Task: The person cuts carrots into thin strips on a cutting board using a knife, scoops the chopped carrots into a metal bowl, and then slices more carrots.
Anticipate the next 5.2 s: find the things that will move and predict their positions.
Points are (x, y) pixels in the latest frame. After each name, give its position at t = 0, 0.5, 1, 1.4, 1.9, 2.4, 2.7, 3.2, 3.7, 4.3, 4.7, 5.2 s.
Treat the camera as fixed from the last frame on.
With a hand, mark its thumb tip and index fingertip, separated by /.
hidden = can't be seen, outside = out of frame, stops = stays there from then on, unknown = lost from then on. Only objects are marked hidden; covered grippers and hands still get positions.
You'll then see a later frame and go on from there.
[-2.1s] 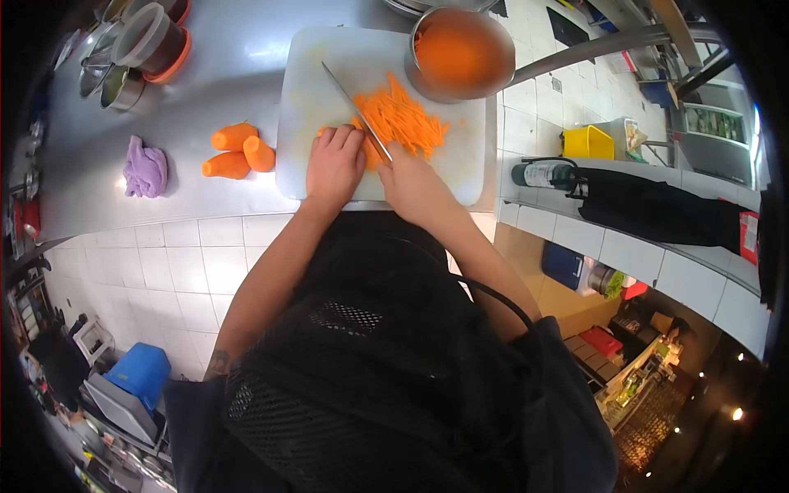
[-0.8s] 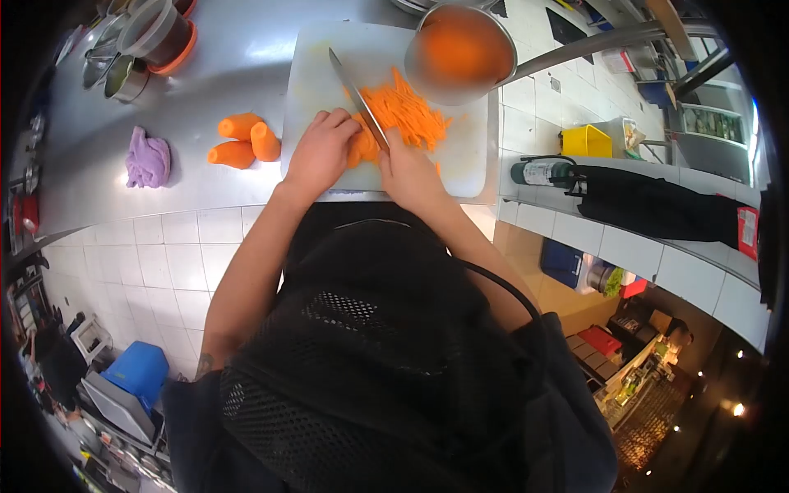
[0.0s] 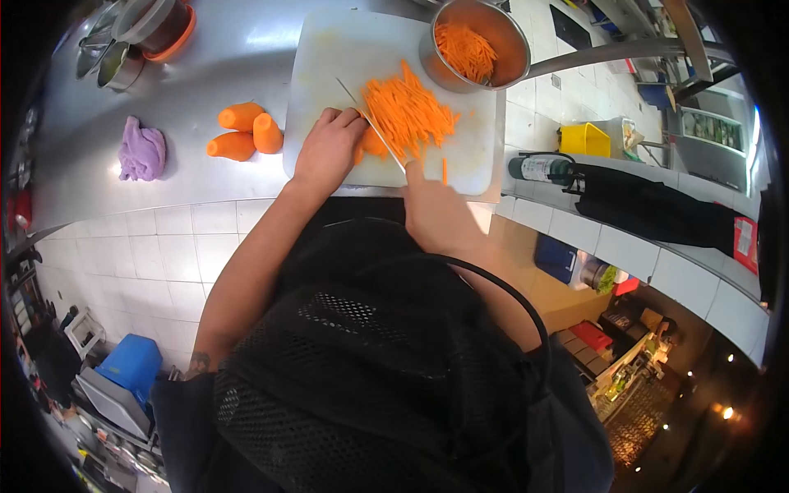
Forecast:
steel cleaver knife: (378, 133) (366, 123) (359, 106) (360, 112) (365, 126) (360, 109) (353, 106) (356, 112) (357, 130) (346, 108) (379, 127) (376, 124)
stack of carrot slices: (360, 139) (359, 139) (358, 139) (358, 139) (355, 139) (354, 135) (351, 134) (343, 140) (344, 142) (342, 142) (344, 141) (343, 128)
left hand: (353, 135)/(364, 122) (355, 133)/(363, 124) (355, 131)/(363, 123) (355, 131)/(360, 122) (355, 135)/(360, 122) (355, 134)/(359, 120) (353, 137)/(358, 125) (336, 130)/(341, 115) (337, 126)/(341, 113) (329, 134)/(340, 114) (345, 161)/(350, 116) (342, 141)/(346, 110)
right hand: (412, 188)/(410, 172) (390, 159)/(397, 154) (393, 156)/(392, 134) (389, 158)/(390, 141) (388, 175)/(390, 164) (382, 148)/(390, 145) (370, 152)/(376, 148) (387, 168)/(384, 153) (381, 172)/(381, 160) (365, 146)/(371, 139) (403, 166)/(409, 159) (397, 173)/(401, 162)

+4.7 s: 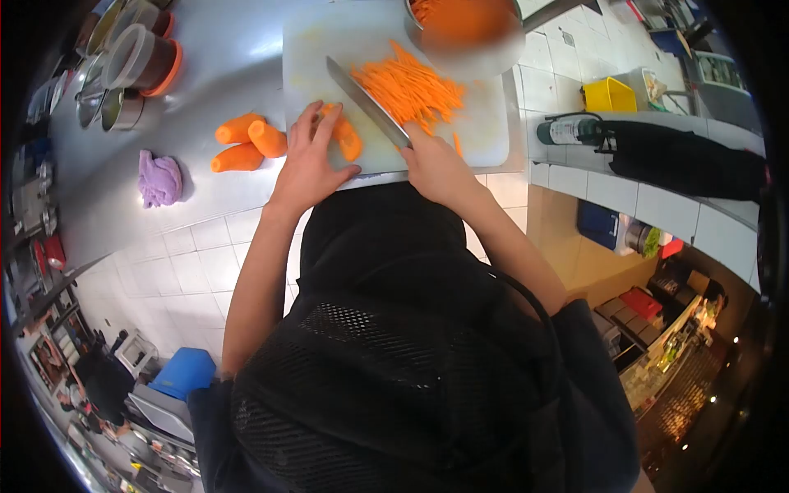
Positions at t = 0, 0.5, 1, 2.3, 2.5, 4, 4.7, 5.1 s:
steel cleaver knife: (376, 112) (371, 110) (356, 104) (355, 112) (352, 113) (328, 111) (340, 135) (341, 125)
left hand: (348, 153)/(343, 107) (342, 134)/(338, 103) (329, 126)/(335, 113) (331, 125)/(335, 116) (332, 122)/(335, 114) (327, 128)/(330, 118) (326, 132)/(326, 126) (325, 144)/(325, 136)
right hand: (408, 148)/(414, 139) (403, 156)/(405, 144) (390, 147)/(392, 133) (401, 168)/(394, 139) (400, 167)/(392, 140) (356, 143)/(361, 132) (398, 174)/(387, 157) (390, 158)/(389, 146)

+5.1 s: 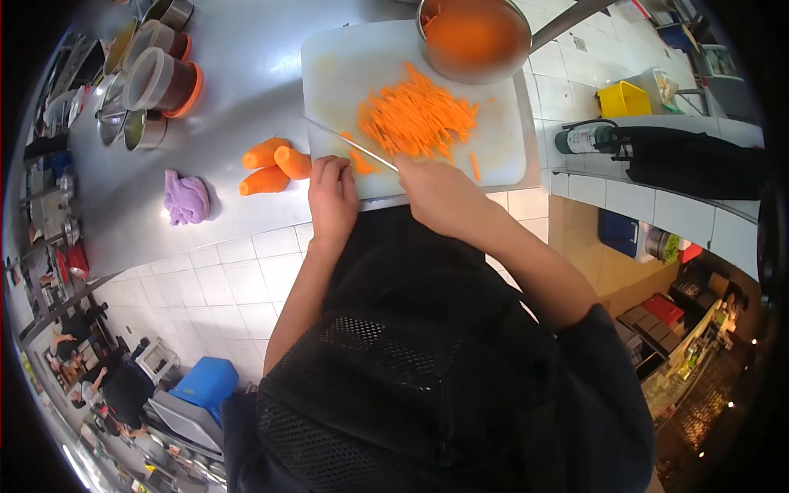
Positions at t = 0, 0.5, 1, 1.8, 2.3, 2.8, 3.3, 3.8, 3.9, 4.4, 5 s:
steel cleaver knife: (362, 150) (366, 169) (481, 57) outside (501, 40) (498, 41) (508, 50) (534, 164) (538, 162) (507, 163) (466, 163)
pile of thin carrot strips: (417, 116) (417, 116) (417, 116) (417, 116) (417, 116) (417, 116) (417, 116) (417, 116) (417, 116) (417, 116) (425, 101)
left hand: (348, 167)/(348, 159) (355, 173)/(357, 167) (405, 128)/(403, 120) (494, 68)/(459, 18) (520, 84)/(514, 21) outside (495, 20)/outside (438, 129)/(436, 120) (477, 172)/(480, 162) (393, 151)/(367, 121) (458, 108)/(423, 84)
right hand: (411, 182)/(409, 170) (404, 194)/(410, 185) (507, 112)/(500, 109) (533, 40)/(530, 26) (549, 60)/(541, 40) (559, 67)/(549, 42) (562, 76)/(563, 56) (565, 194)/(565, 195) (562, 196)/(559, 203) (519, 188)/(511, 189) (473, 176)/(474, 176)

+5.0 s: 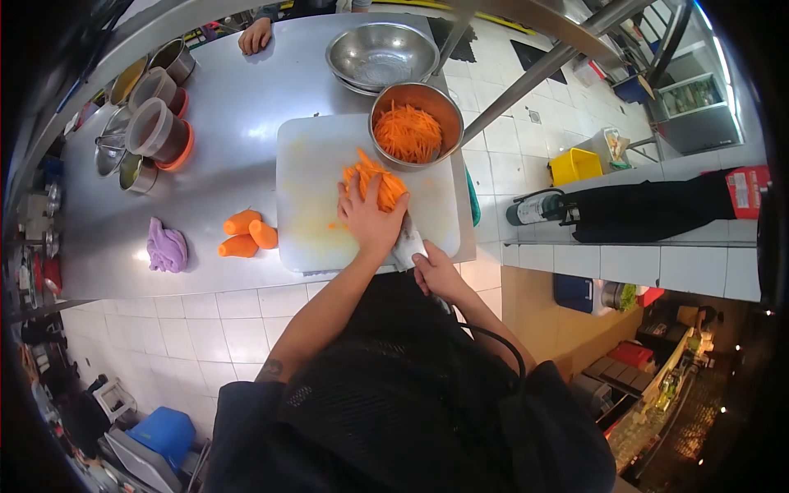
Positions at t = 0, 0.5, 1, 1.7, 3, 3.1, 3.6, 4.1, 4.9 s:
steel cleaver knife: (407, 240) (411, 223) (464, 165) (507, 189) (425, 234) (434, 242) (396, 241) (391, 228) (493, 146)
pile of thin carrot strips: (375, 187) (364, 166) (422, 127) (409, 131) stops
left hand: (401, 194)/(373, 173) (394, 170)/(371, 150) (413, 108)/(398, 101) (421, 107)/(420, 104) (372, 241)/(357, 201) (375, 238)/(359, 191) (349, 224)/(349, 186) (351, 201)/(349, 170) (441, 146)/(417, 124)
right hand: (412, 252)/(414, 252) (421, 242)/(429, 245) (479, 167)/(478, 168) (529, 251)/(523, 232) (445, 272)/(440, 267) (456, 274)/(451, 281) (409, 269)/(403, 270) (413, 257)/(406, 261) (510, 207)/(497, 173)

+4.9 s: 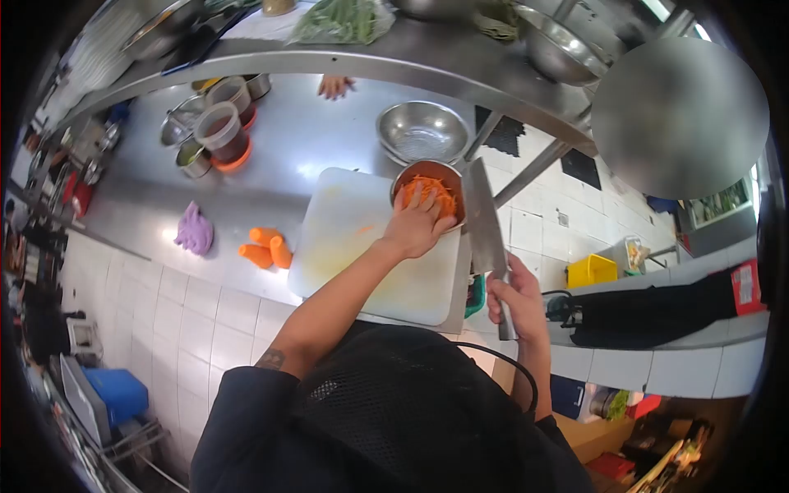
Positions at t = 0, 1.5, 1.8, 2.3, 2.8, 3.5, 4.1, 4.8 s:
steel cleaver knife: (485, 226) (410, 299) (395, 306) (464, 239) (467, 238) (419, 282) (422, 281) (416, 276)
peeled carrot: (280, 251) (280, 251) (280, 251) (280, 251) (280, 251) (280, 251) (276, 259) (367, 264)
left hand: (448, 221)/(434, 198) (354, 294)/(361, 279) (358, 286)/(360, 280) (422, 195)/(431, 188) (367, 232)/(372, 223) (406, 226)/(411, 216) (276, 262)/(277, 250) (363, 267)/(375, 253)
right hand: (488, 280)/(486, 250) (435, 319)/(435, 325) (422, 325)/(418, 329) (471, 285)/(465, 278) (480, 297)/(485, 273) (434, 315)/(435, 295) (441, 310)/(441, 299) (440, 307)/(438, 296)

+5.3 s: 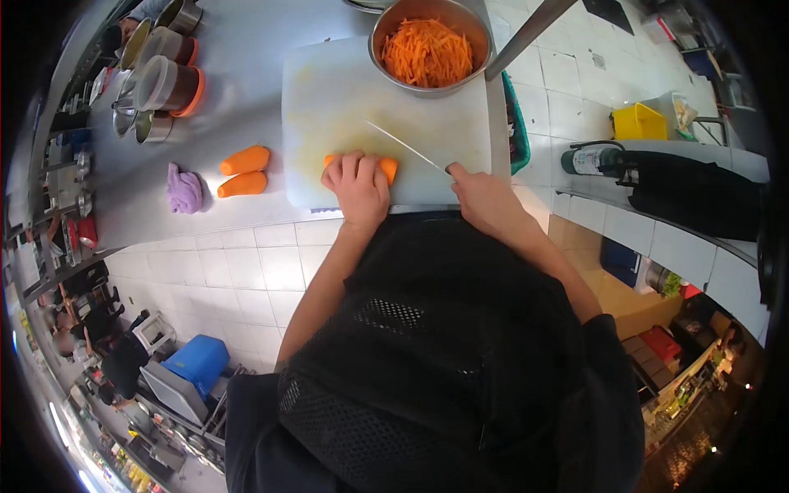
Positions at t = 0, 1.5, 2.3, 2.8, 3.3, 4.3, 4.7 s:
steel cleaver knife: (413, 150) (395, 165) (382, 159) (372, 151) (384, 162) (372, 152) (380, 158)
right hand: (455, 187)/(456, 175) (444, 196)/(443, 186) (427, 193)/(434, 186) (412, 185)/(418, 179) (442, 210)/(437, 199) (410, 194)/(415, 185) (424, 197)/(428, 184)

